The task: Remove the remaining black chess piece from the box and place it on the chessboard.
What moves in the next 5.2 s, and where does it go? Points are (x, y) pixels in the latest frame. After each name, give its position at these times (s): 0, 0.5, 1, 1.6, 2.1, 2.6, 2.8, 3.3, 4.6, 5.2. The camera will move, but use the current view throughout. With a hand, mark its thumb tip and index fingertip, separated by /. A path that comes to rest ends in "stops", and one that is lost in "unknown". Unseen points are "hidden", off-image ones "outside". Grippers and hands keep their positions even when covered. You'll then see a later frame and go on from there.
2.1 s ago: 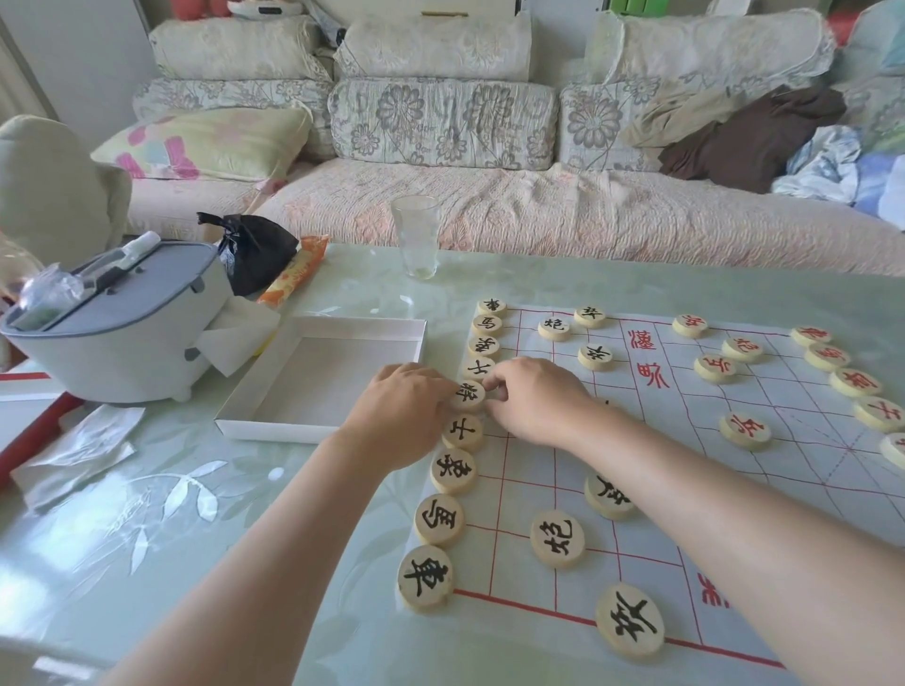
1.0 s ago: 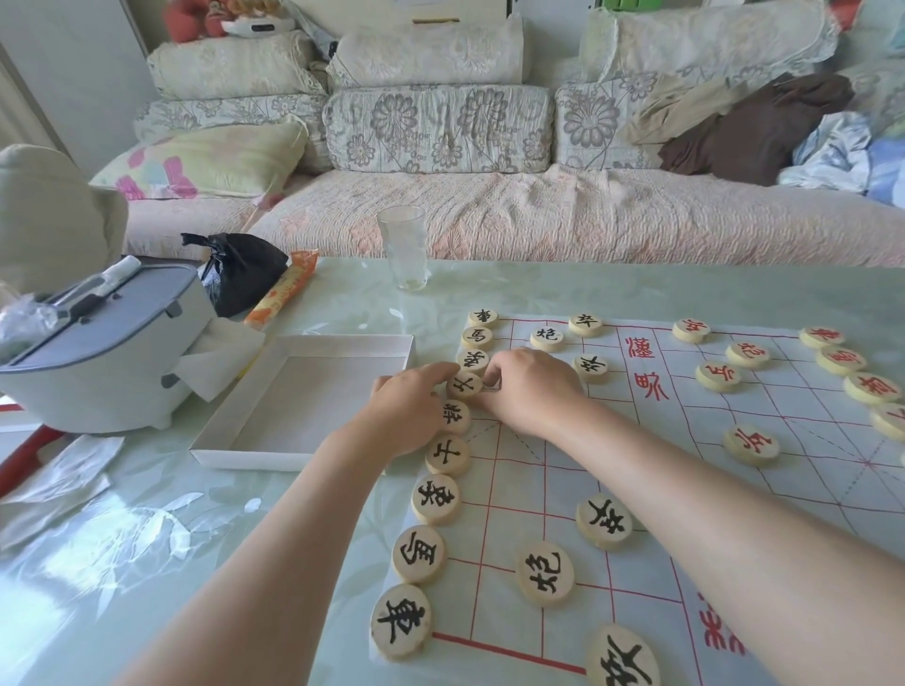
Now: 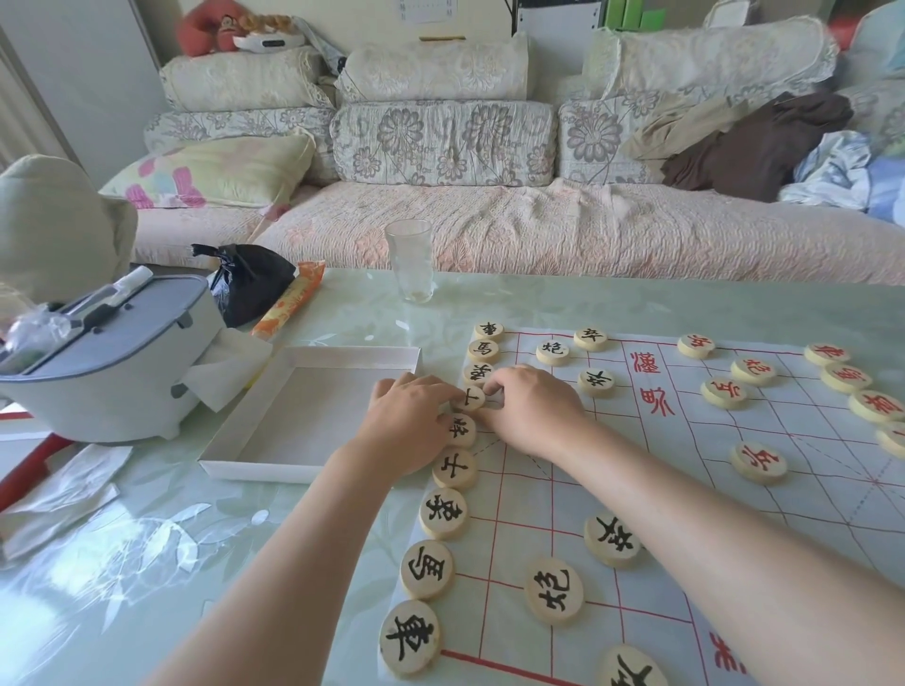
left hand: (450, 402)/(467, 385) (444, 393)/(456, 378) (462, 424)/(457, 410) (463, 358)/(474, 347) (466, 366)/(468, 353) (466, 362)/(468, 358) (463, 364)/(465, 361) (457, 340)/(478, 343) (442, 317)/(463, 303) (465, 328)/(484, 320)
right hand: (465, 403)/(480, 398) (479, 399)/(483, 395) (469, 427)/(473, 416) (487, 373)/(485, 365) (493, 375)/(488, 374) (462, 375)/(473, 360) (478, 378)/(475, 362) (515, 354)/(477, 339) (474, 330)/(492, 321) (477, 337)/(487, 337)

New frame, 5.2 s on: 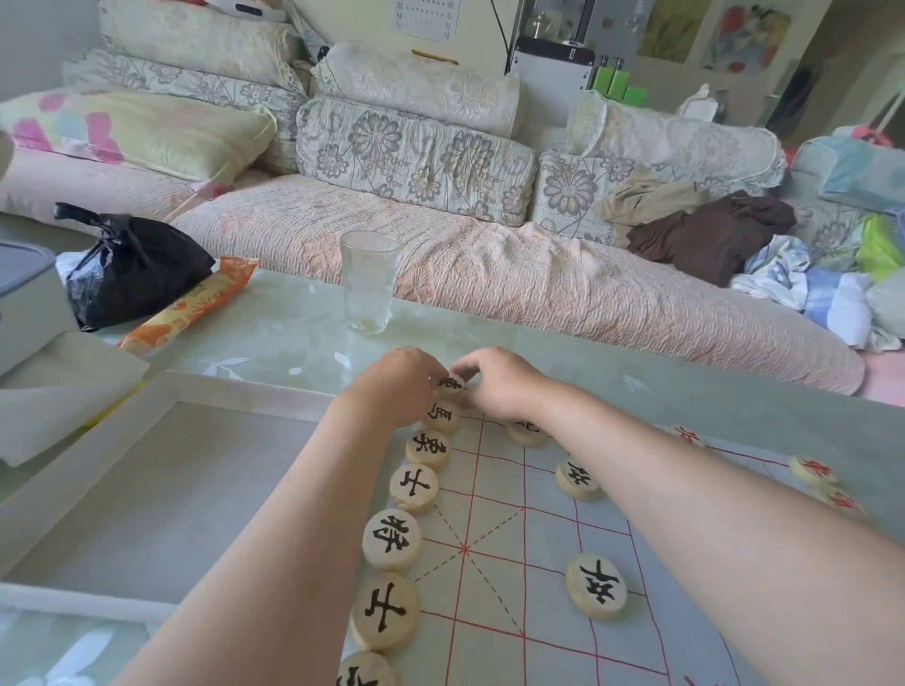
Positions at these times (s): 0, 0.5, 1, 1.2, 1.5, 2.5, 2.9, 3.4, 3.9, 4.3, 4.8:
left hand: (424, 379)/(447, 371) (496, 401)/(511, 379) (527, 435)/(527, 396) (516, 425)/(527, 390) (531, 427)/(529, 396) (554, 411)/(564, 390) (552, 405)/(570, 391) (553, 410)/(567, 386) (565, 460)/(576, 428) (567, 483)/(574, 446) (575, 483)/(568, 452)
right hand: (438, 393)/(450, 394) (545, 418)/(533, 396) (543, 430)/(525, 400) (554, 429)/(524, 396) (535, 431)/(520, 399) (561, 413)/(562, 386) (564, 416)/(561, 382) (562, 412)/(575, 372) (578, 484)/(587, 467) (571, 478)/(577, 423) (584, 483)/(573, 418)

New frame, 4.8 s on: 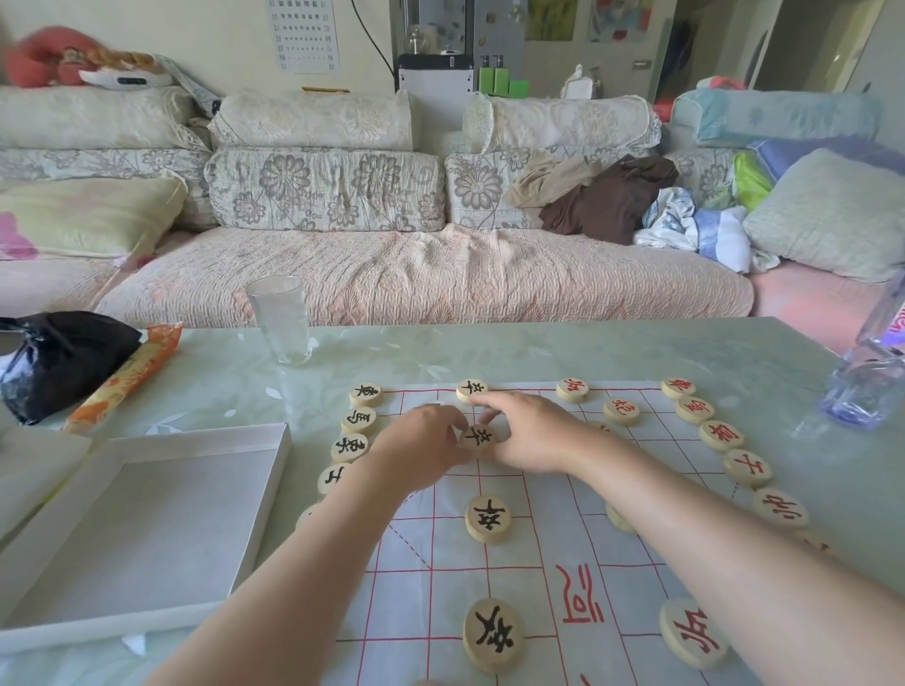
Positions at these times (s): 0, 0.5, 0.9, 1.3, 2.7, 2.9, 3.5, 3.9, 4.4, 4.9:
black soldier chess piece: (493, 632) (493, 632) (493, 632) (493, 632) (493, 632) (493, 632) (492, 619) (496, 628) (508, 684) (508, 684)
left hand: (471, 446)/(467, 423) (472, 446)/(468, 423) (455, 462)/(457, 438) (463, 535)/(481, 487) (475, 532)/(474, 474) (463, 557)/(469, 507) (485, 672)/(489, 590) (491, 664)/(490, 600) outside outside
right hand: (475, 444)/(464, 394) (472, 451)/(468, 409) (485, 449)/(482, 422) (471, 541)/(506, 513) (478, 539)/(487, 480) (501, 607)/(493, 557) (487, 672)/(487, 592) (502, 680)/(499, 625) outside outside

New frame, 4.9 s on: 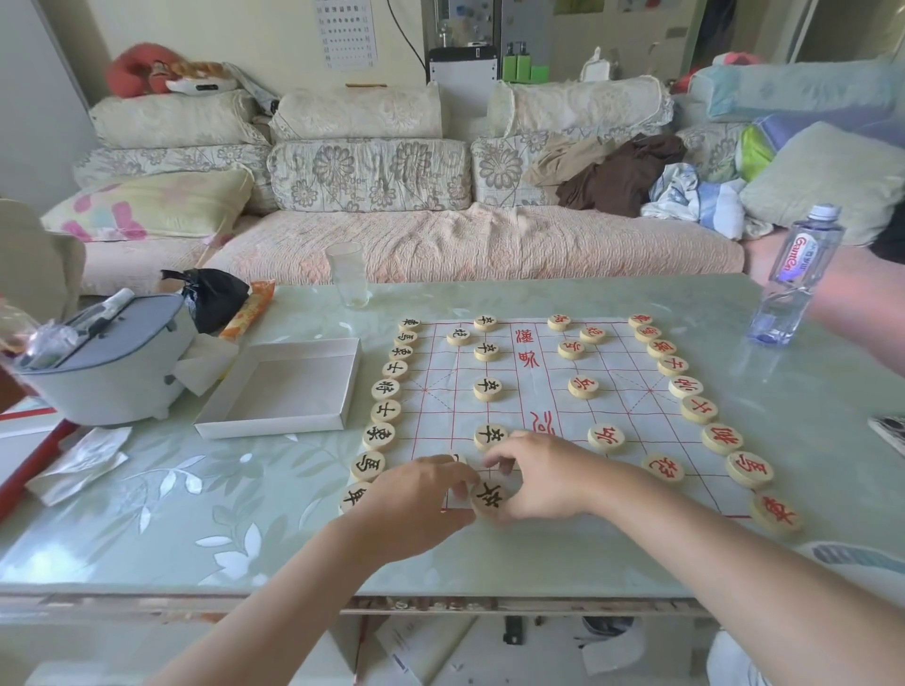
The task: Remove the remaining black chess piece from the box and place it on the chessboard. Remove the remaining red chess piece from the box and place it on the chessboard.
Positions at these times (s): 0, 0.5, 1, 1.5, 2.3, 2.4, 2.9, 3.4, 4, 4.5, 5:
left hand: (474, 508)/(483, 479) (478, 512)/(485, 483) (487, 516)/(484, 485) (450, 472)/(447, 435) (459, 478)/(446, 439) (444, 471)/(441, 435) (441, 473)/(449, 440) (450, 476)/(444, 447) (565, 441)/(567, 415) (589, 431)/(603, 403) (602, 442)/(597, 412)
right hand: (489, 514)/(484, 469) (494, 522)/(487, 480) (499, 525)/(486, 476) (469, 449)/(441, 425) (481, 452)/(437, 411) (485, 452)/(440, 419) (455, 469)/(435, 436) (446, 465)/(430, 423) (600, 427)/(596, 404) (601, 435)/(597, 415) (602, 439)/(594, 417)

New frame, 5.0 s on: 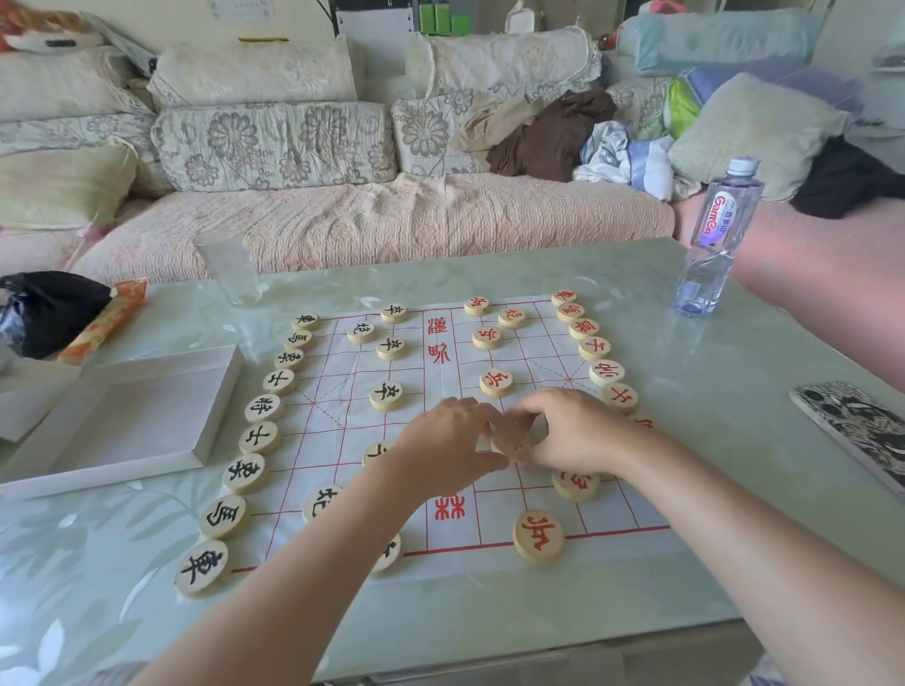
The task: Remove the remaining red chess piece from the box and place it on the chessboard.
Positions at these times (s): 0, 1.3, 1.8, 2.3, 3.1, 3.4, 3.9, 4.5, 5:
red soldier chess piece: (539, 536) (538, 521) (532, 522) (529, 528) (531, 536) (531, 536) (531, 536) (525, 524) (528, 532)
left hand: (508, 453)/(505, 415) (537, 545)/(515, 501) (541, 552)/(521, 507) (550, 552)/(529, 482) (564, 484)/(581, 458) (579, 488)/(575, 451) (549, 497)/(545, 461) (540, 553)/(528, 502) (482, 384)/(487, 362)
right hand: (507, 451)/(502, 423) (544, 549)/(519, 507) (535, 550)/(515, 502) (585, 472)/(551, 423) (569, 486)/(549, 438) (573, 490)/(561, 443) (570, 492)/(552, 430) (533, 560)/(521, 496) (514, 384)/(518, 357)

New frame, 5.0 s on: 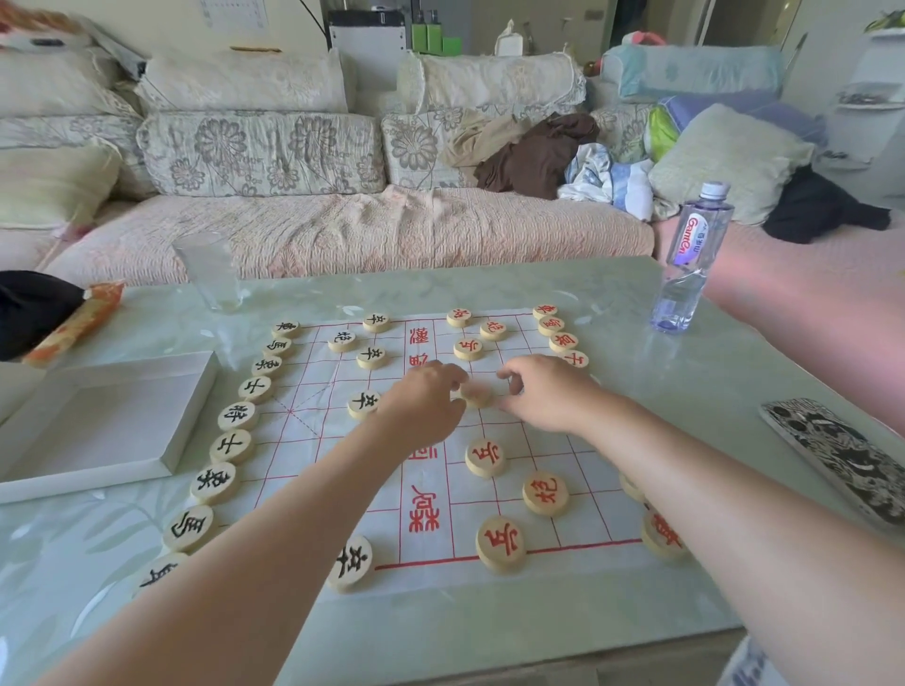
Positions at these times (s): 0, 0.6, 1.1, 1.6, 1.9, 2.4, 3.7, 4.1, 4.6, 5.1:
left hand: (461, 395)/(467, 374) (462, 399)/(458, 372) (474, 395)/(467, 369) (472, 398)/(465, 377) (475, 398)/(463, 372) (458, 342)/(454, 320) (445, 317)/(443, 296) (446, 318)/(450, 304) (446, 320)/(451, 302) (462, 309)/(475, 296)
right hand: (492, 396)/(498, 369) (482, 393)/(473, 359) (469, 394)/(472, 363) (469, 404)/(467, 378) (470, 404)/(470, 376) (470, 348)/(485, 347) (462, 308)/(468, 291) (448, 319)/(454, 299) (452, 318)/(454, 306) (514, 310)/(489, 294)

